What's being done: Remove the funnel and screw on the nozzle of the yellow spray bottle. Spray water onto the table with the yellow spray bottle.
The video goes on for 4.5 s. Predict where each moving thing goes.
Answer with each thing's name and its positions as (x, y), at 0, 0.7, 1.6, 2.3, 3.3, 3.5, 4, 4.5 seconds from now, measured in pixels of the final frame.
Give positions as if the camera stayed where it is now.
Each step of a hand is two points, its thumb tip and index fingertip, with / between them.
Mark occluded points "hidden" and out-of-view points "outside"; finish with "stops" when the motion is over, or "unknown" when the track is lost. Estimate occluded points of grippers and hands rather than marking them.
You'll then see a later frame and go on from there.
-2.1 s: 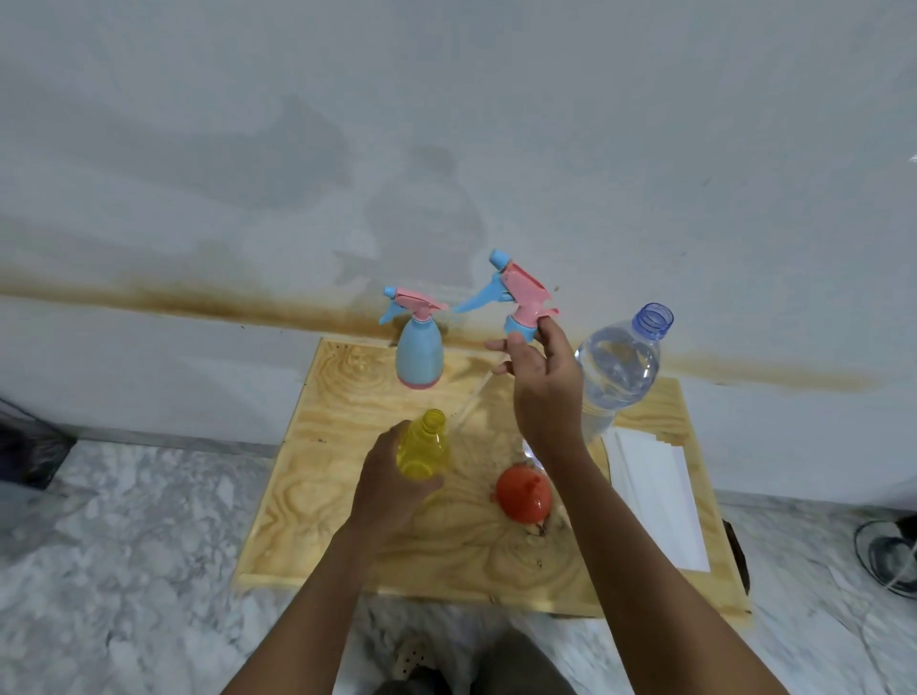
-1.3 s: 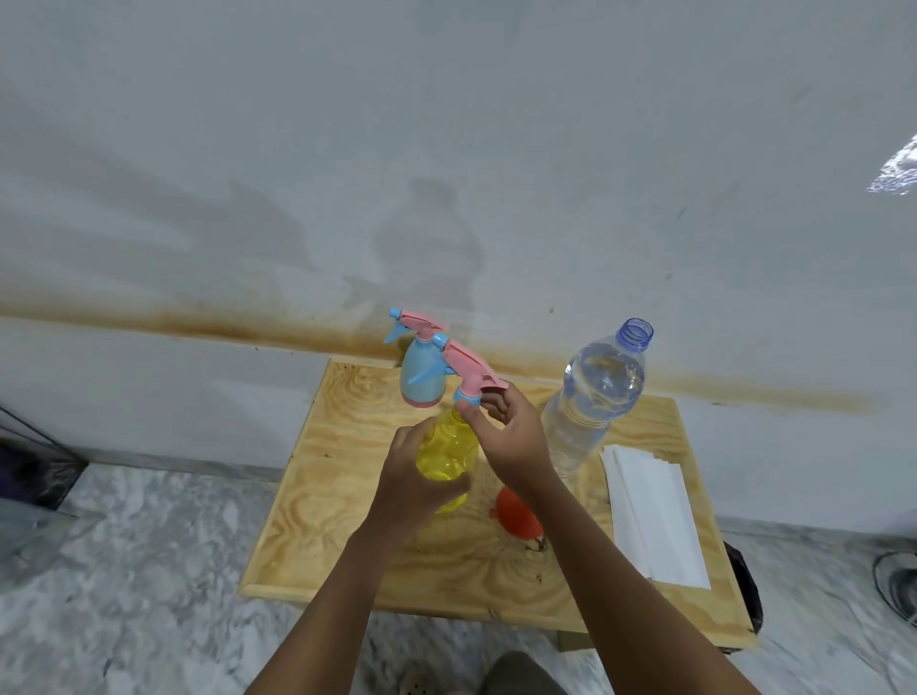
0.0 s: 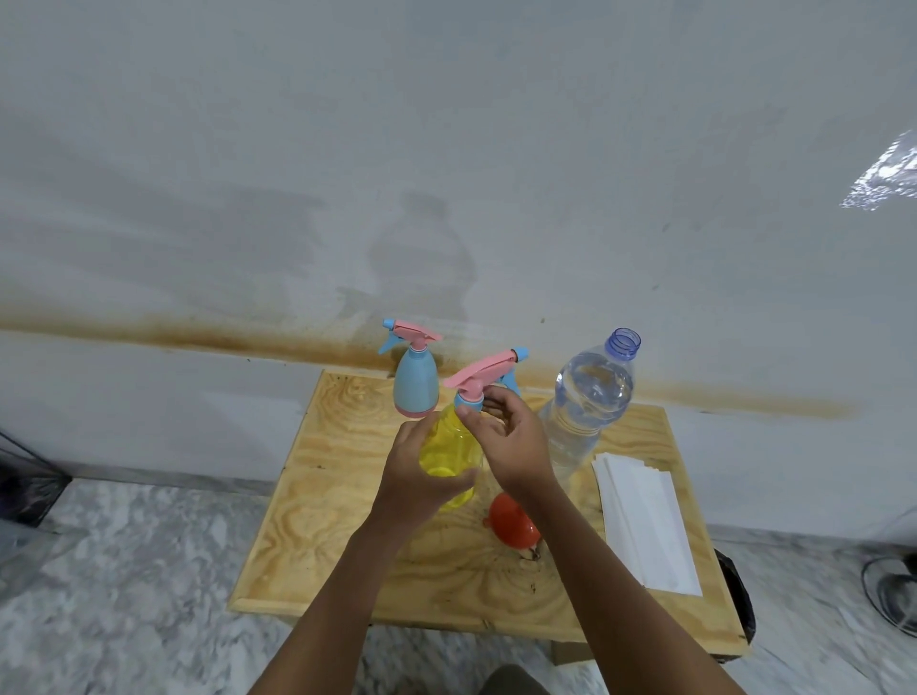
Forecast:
yellow spray bottle: (450, 456) (457, 454) (465, 462) (520, 509) (539, 604) (535, 601) (526, 598) (535, 606)
pink and blue spray nozzle: (483, 374) (481, 388) (481, 373) (555, 387) (488, 469) stops
left hand: (475, 472)/(445, 415) (488, 467)/(462, 409) (493, 474)/(463, 411) (520, 529)/(513, 463) (428, 525)/(396, 477) stops
right hand: (463, 405)/(468, 388) (467, 407)/(476, 389) (470, 400)/(465, 390) (512, 422)/(486, 415) (493, 484)/(485, 484) (487, 479)/(481, 506) (497, 493)/(476, 481) (488, 483)/(488, 509)

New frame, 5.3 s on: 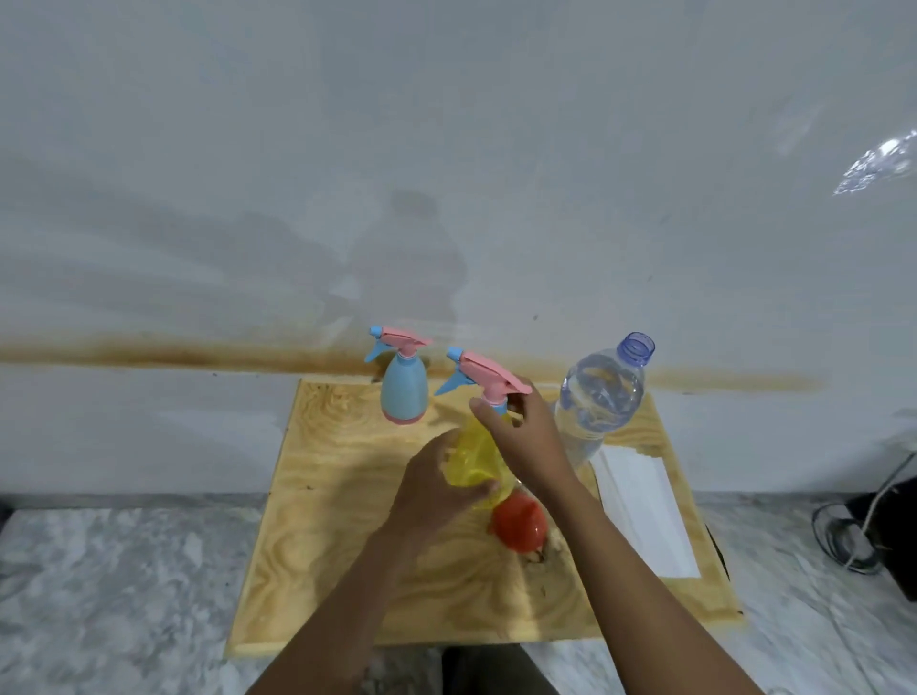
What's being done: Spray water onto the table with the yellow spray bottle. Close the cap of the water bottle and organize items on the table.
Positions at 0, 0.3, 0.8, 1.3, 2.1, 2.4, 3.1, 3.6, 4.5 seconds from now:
yellow spray bottle: (477, 459) (466, 417) (462, 387) (465, 387) stops
pink and blue spray nozzle: (486, 375) (486, 353) (476, 331) stops
blue bottle cap: (598, 539) (598, 539) (598, 539) (598, 539) (598, 539) (594, 534) (668, 348) (654, 346) (656, 347)
left hand: (494, 485)/(462, 433) (484, 436)/(446, 400) (476, 386)/(471, 390) (484, 392)/(468, 384) (629, 417)/(575, 349) (644, 411)/(590, 357) (636, 415)/(603, 360) stops
right hand: (473, 399)/(485, 378) (477, 381)/(485, 374) (472, 357)/(480, 350) (475, 373)/(483, 350) (588, 533)/(599, 517) (591, 531)/(589, 533) (652, 358)/(645, 327) (638, 351)/(625, 321) (648, 345)/(622, 320)

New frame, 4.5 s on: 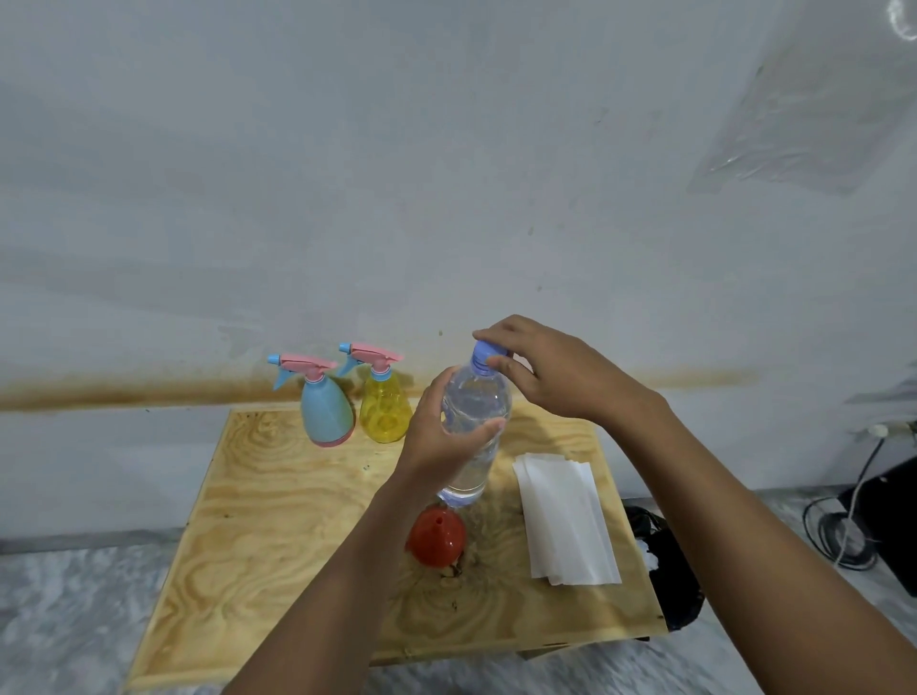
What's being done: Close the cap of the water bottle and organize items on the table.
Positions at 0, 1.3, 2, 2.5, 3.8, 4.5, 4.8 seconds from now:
clear plastic water bottle: (471, 423) (472, 423) (472, 423) (470, 421) (502, 381) (508, 348) (508, 349)
blue bottle cap: (489, 355) (487, 353) (487, 355) (484, 357) (515, 310) (524, 284) (524, 284)
red funnel: (437, 536) (437, 536) (437, 536) (438, 534) (431, 452) (439, 423) (439, 419)
left hand: (503, 420)/(471, 368) (504, 418)/(466, 368) (504, 421)/(465, 366) (457, 541)/(422, 493) (431, 436)/(423, 429) (441, 411)/(439, 409) (453, 418)/(429, 401)
right hand: (489, 354)/(473, 331) (472, 361)/(507, 361) (462, 361)/(474, 333) (464, 458)/(488, 412) (484, 391)/(511, 364) (484, 357)/(520, 333) (489, 367)/(527, 337)

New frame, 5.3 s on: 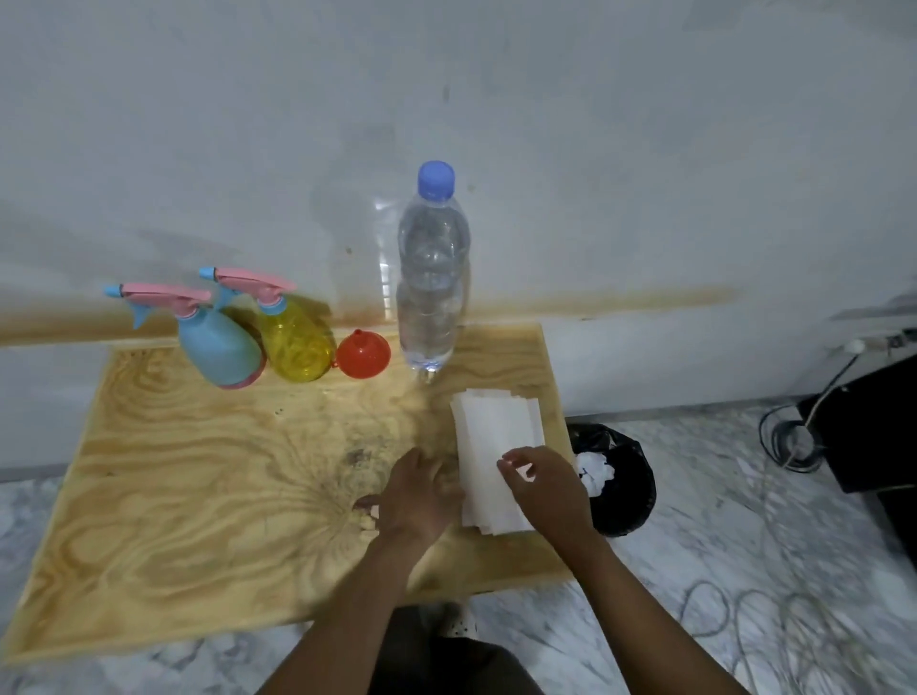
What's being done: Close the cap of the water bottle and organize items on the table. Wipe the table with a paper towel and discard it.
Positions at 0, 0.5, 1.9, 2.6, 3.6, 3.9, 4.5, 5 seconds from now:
white paper towel: (500, 451) (500, 451) (470, 436) (381, 420) (314, 455) (303, 459) (349, 447) (294, 476)
left hand: (459, 484)/(443, 458) (463, 501)/(447, 461) (352, 495)/(323, 459) (280, 523)/(237, 449) (276, 529)/(230, 453) stops
right hand: (498, 462)/(501, 458) (523, 456)/(516, 467) (457, 403)/(452, 398) (359, 447)/(359, 413) (313, 466)/(313, 456) (290, 469)/(284, 442) (331, 463)/(331, 451) (300, 505)/(282, 492)

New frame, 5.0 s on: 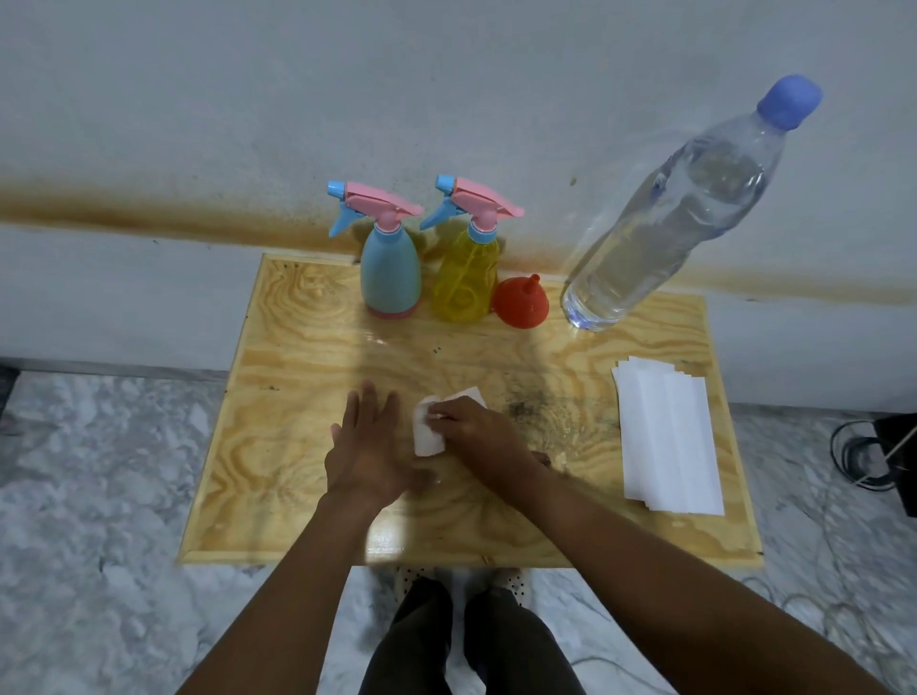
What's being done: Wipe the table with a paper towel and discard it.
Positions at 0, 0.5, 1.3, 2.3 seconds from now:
white paper towel: (444, 418) (495, 408) (512, 437) (844, 491)
left hand: (443, 471)/(387, 384) (441, 473)/(388, 384) (494, 418)/(499, 410) (768, 473)/(743, 426)
right hand: (455, 449)/(438, 433) (505, 433)/(492, 413) (511, 418)/(508, 398) (850, 495)/(841, 484)

